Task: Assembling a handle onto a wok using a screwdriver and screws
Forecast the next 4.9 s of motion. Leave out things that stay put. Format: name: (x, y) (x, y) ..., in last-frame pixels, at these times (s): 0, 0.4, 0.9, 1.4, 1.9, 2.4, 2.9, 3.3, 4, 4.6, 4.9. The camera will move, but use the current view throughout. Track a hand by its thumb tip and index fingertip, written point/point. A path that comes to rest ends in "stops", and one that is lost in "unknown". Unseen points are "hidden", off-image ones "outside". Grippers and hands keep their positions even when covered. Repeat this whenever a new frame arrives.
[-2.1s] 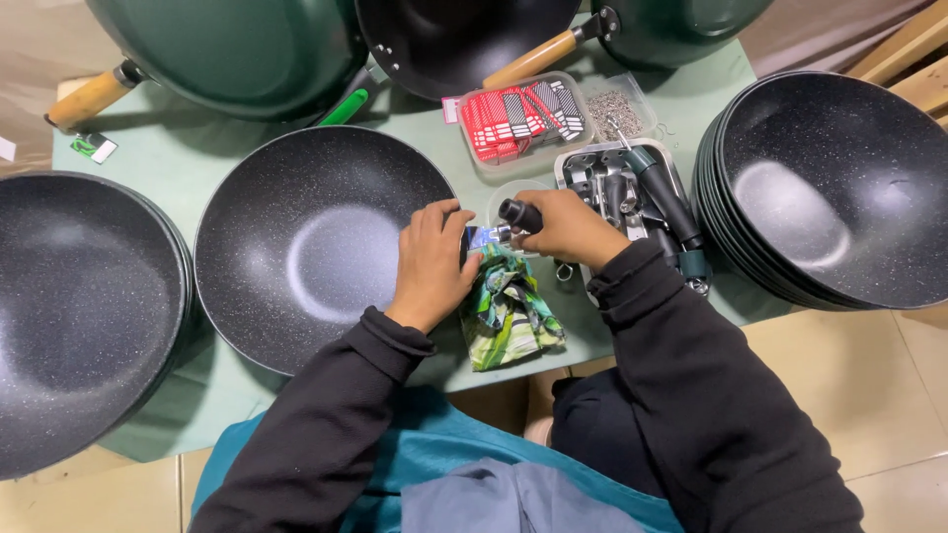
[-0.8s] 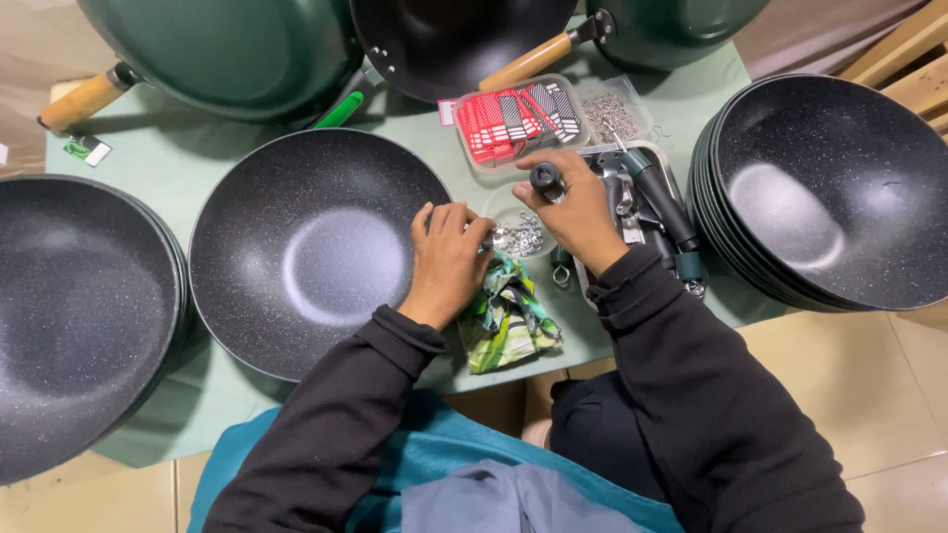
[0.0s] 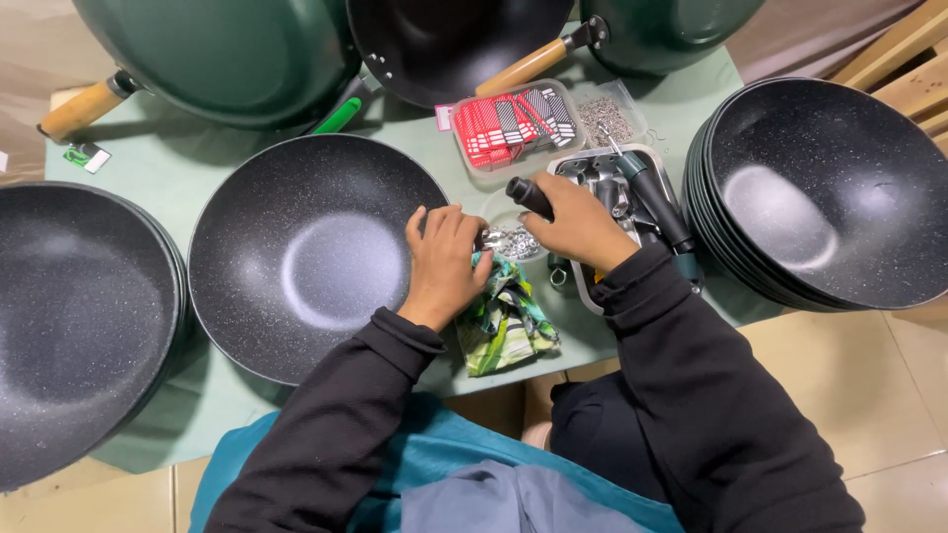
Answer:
black wok handle: (544, 206) (550, 200) (550, 215) (541, 227) (542, 227) (542, 227) (542, 228) (537, 229) stops
right hand: (523, 218)/(525, 198) (525, 212)/(529, 185) (537, 227)/(525, 201) (529, 242)/(517, 219) (529, 243)/(520, 219) (533, 240)/(522, 219) (532, 242)/(519, 218) (530, 245)/(515, 221) (523, 248)/(511, 223) stops

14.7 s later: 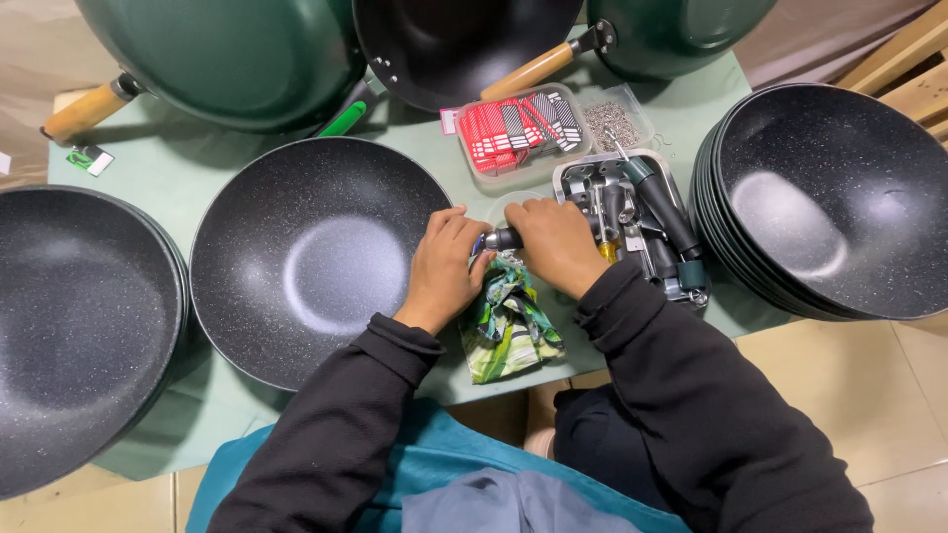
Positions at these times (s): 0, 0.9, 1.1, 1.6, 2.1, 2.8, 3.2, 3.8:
black wok handle: (533, 237) (531, 237) (531, 237) (542, 233) (555, 230) stops
right hand: (523, 252)/(515, 224) (519, 252)/(512, 226) (521, 253)/(512, 226) (531, 249)/(522, 225) (551, 244)/(538, 221) (547, 244)/(537, 221) (549, 246)/(539, 222) (550, 238)/(544, 227)

